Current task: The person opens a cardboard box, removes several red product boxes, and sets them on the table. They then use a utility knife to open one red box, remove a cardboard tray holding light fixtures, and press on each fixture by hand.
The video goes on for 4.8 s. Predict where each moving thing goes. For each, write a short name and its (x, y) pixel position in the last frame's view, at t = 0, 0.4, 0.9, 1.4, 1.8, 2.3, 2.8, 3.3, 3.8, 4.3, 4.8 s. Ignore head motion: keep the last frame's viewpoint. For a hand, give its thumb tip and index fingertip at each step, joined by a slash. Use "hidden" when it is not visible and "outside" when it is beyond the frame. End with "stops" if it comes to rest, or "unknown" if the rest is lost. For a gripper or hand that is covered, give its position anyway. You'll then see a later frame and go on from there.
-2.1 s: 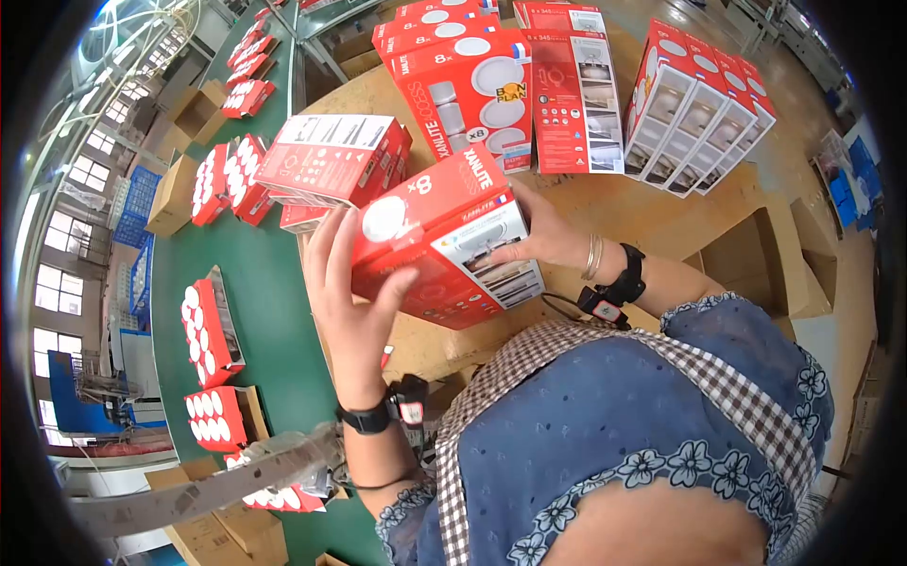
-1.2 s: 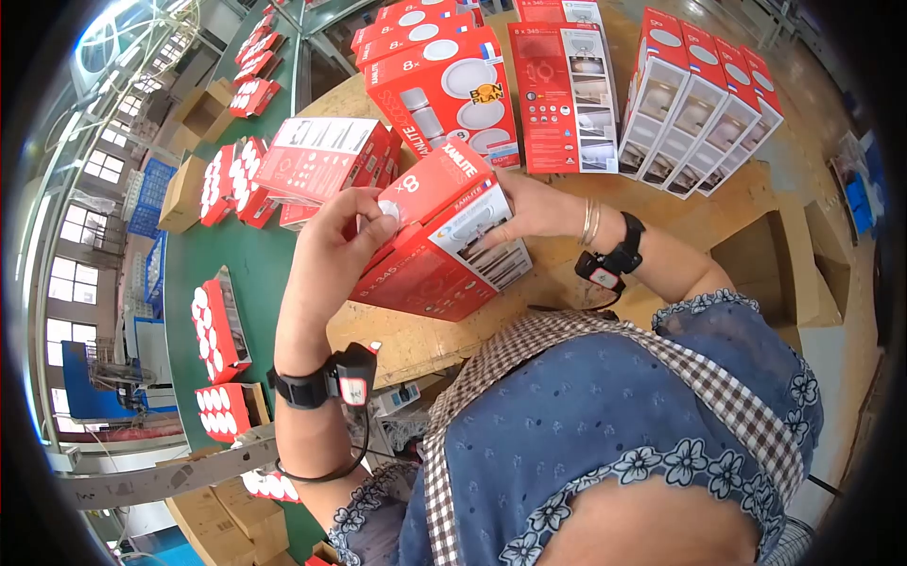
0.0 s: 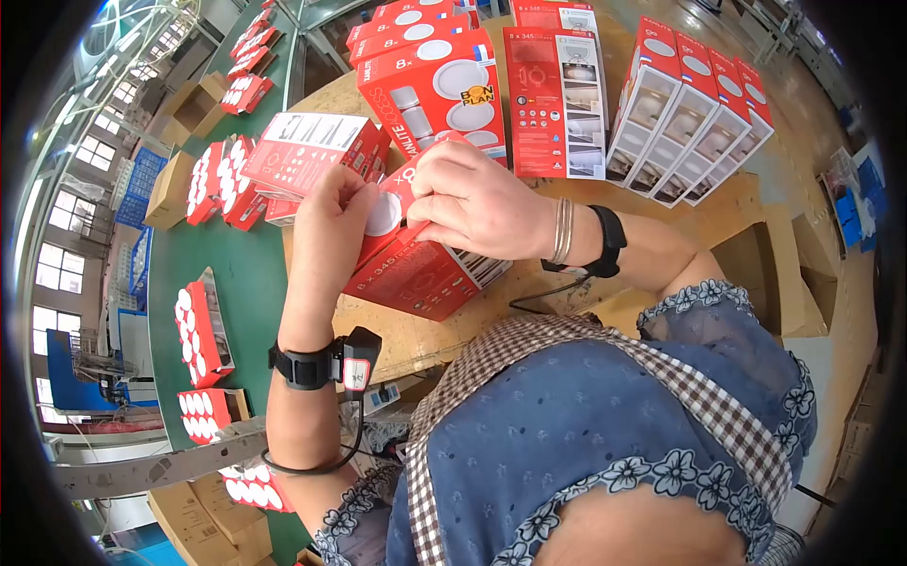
red Xanlite product box: (422, 241) (416, 241) (412, 241) (405, 232) (415, 210) (422, 217) (437, 227) (453, 227) (462, 222) (459, 226) (524, 259)
cardboard tray of eight light fixtures: hidden hidden hidden hidden hidden hidden (427, 208) (455, 209) (447, 211) (432, 205) hidden
left hand: (372, 187)/(364, 196) (365, 180)/(360, 185) (360, 170)/(352, 172) (353, 161)/(348, 166) (355, 171)/(365, 150) (382, 179)/(371, 155) (349, 163)/(355, 139) (404, 254)/(419, 229) (358, 268)/(377, 243) (334, 251)/(341, 231) (388, 306)/(396, 320)
right hand: (426, 240)/(419, 218) (423, 231)/(410, 206) (413, 215)/(400, 206) (427, 232)/(417, 225) (435, 220)/(426, 216) (440, 215)/(426, 167) (475, 224)/(475, 194) (503, 241)/(492, 202) (542, 216)/(540, 112) (531, 240)/(511, 189) (514, 227)/(504, 202)

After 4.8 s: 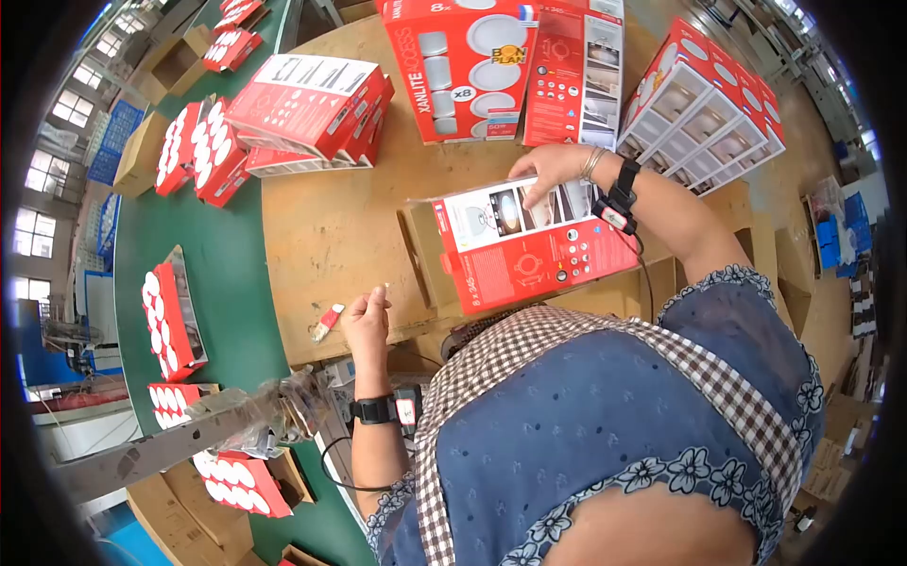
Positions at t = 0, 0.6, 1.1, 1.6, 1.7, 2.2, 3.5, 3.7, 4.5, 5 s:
red Xanlite product box: (531, 243) (485, 218) (485, 218) (496, 209) (491, 208) (504, 206) (543, 209) (569, 210) (564, 204) (564, 204)
cardboard tray of eight light fixtures: hidden hidden hidden hidden hidden (378, 246) (334, 253) stops
left hand: (380, 286)/(388, 302) (388, 281)/(368, 274) (407, 301)/(408, 301) (404, 240)/(395, 235) (403, 241)/(396, 237) (312, 269)/(308, 264) (448, 232)/(441, 213) (486, 244)/(491, 235) (380, 365)/(388, 372) (366, 385)/(370, 378)
right hand: (526, 208)/(512, 181) (395, 295)/(403, 292) (418, 300)/(421, 299) (418, 257)/(417, 256) (422, 259)/(421, 258) (445, 255)/(440, 255) (474, 266)/(476, 262) (499, 262)/(500, 260) (447, 308)/(437, 300) (363, 254)/(360, 253)

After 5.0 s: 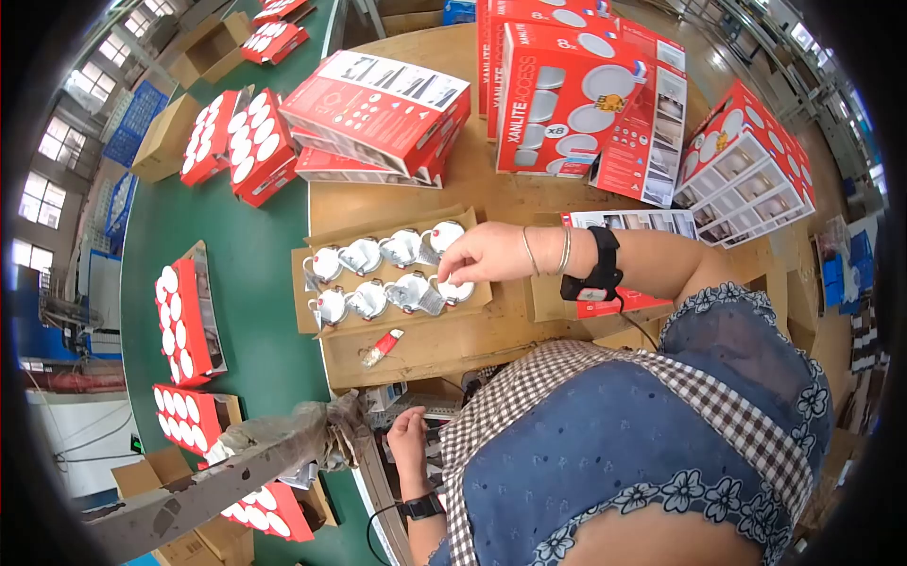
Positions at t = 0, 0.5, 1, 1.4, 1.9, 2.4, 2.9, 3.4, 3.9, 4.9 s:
left hand: (417, 414)/(420, 406) (418, 353)/(366, 328) (451, 371)/(429, 339) (399, 351)/(395, 341) (408, 335)/(403, 321) (433, 328)/(437, 316) (467, 320)/(468, 313) (472, 297)/(464, 273) (475, 287)/(467, 255) (474, 278)/(477, 251)
right hand: (453, 286)/(445, 283) (402, 355)/(417, 378) (478, 334)/(482, 330) (506, 380)/(488, 378) (494, 335)/(489, 333) (490, 272)/(489, 270) (512, 260)/(511, 258) (504, 260)/(504, 253) stops

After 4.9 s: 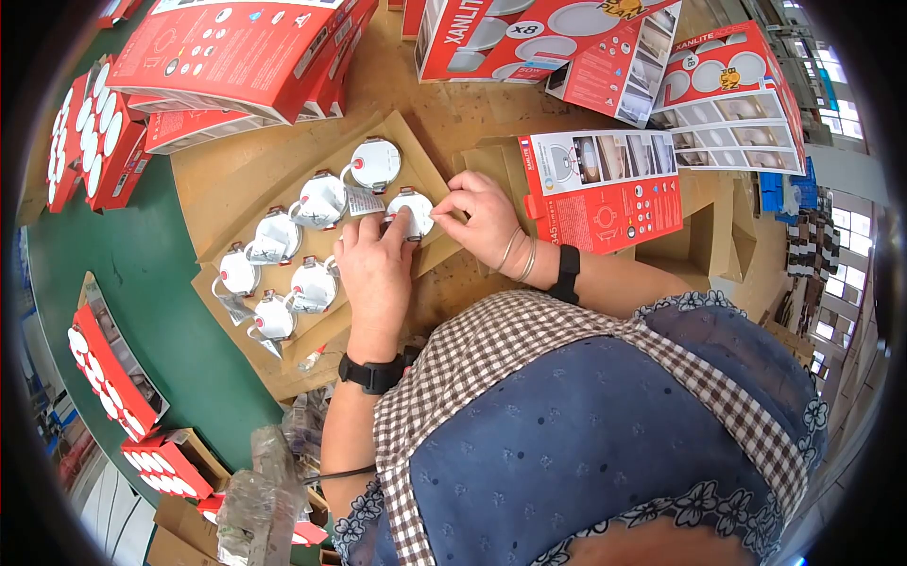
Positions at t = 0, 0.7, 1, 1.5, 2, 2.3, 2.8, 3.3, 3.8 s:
left hand: (406, 245)/(405, 209) (409, 245)/(404, 210) (388, 222)/(381, 198) (355, 172)/(346, 163) (358, 170)/(350, 170) (357, 170)/(348, 169) (334, 223)/(322, 209) (377, 268)/(331, 229) (364, 265)/(362, 257)
right hand: (438, 217)/(442, 214) (430, 176)/(429, 174) (407, 160)/(404, 155) (406, 162)/(408, 153) (399, 161)/(402, 158) (400, 160)/(401, 156) (416, 244)/(405, 222) (437, 231)/(415, 217) (387, 244)/(385, 229)

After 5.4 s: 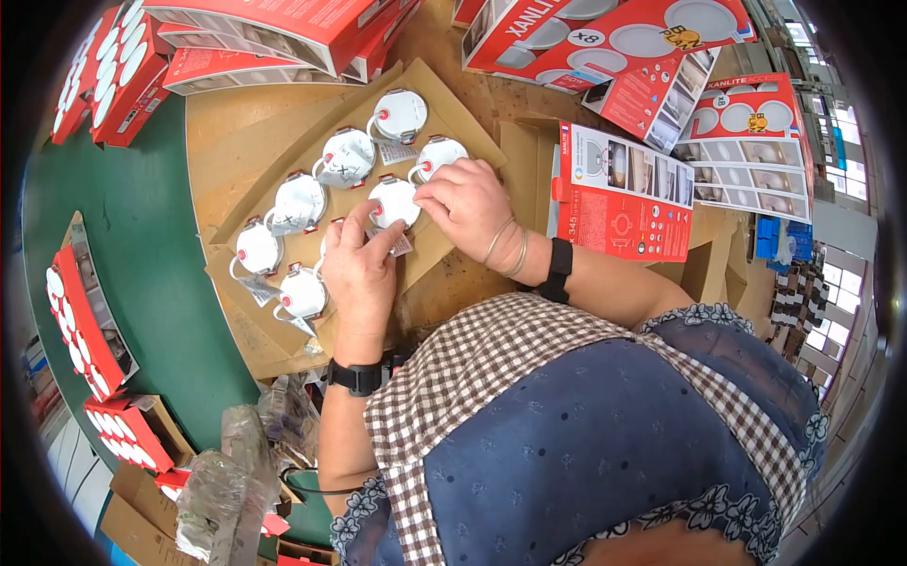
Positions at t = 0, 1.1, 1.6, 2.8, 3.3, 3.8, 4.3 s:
left hand: (382, 247)/(398, 224) (379, 248)/(395, 226) (332, 185)/(318, 150) (343, 287)/(327, 256) (341, 288)/(344, 273) stops

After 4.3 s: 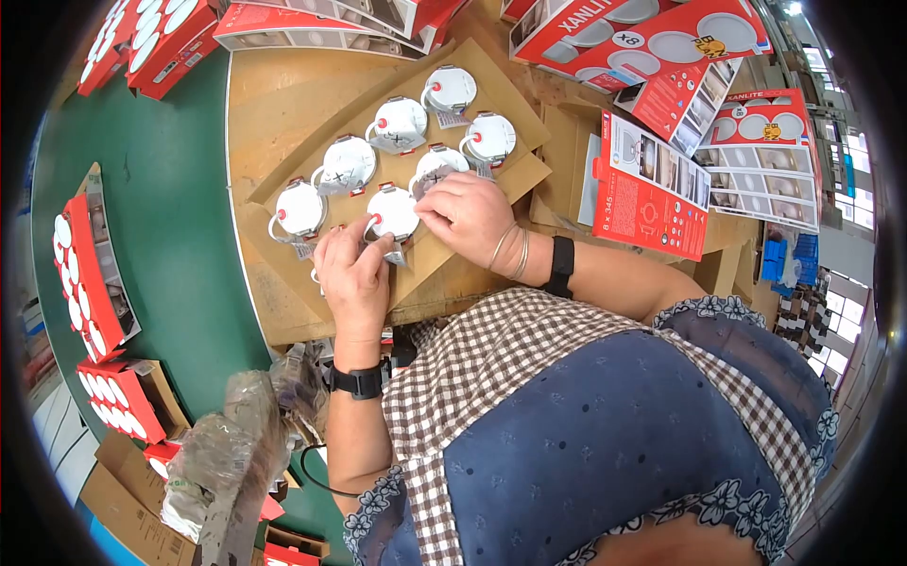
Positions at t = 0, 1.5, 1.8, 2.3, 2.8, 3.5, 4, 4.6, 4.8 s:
left hand: (378, 250)/(386, 240) (313, 246)/(305, 224) (348, 291)/(331, 268) (349, 286)/(336, 268) (287, 236)/(276, 215) (294, 235)/(289, 224) unknown
right hand: (425, 216)/(426, 211) (369, 241)/(362, 229) (374, 261)/(370, 252) (371, 256)/(372, 247) (328, 207)/(327, 202) (321, 211)/(323, 207) (321, 208)/(324, 208) (503, 110)/(517, 106) (514, 79)/(499, 103)

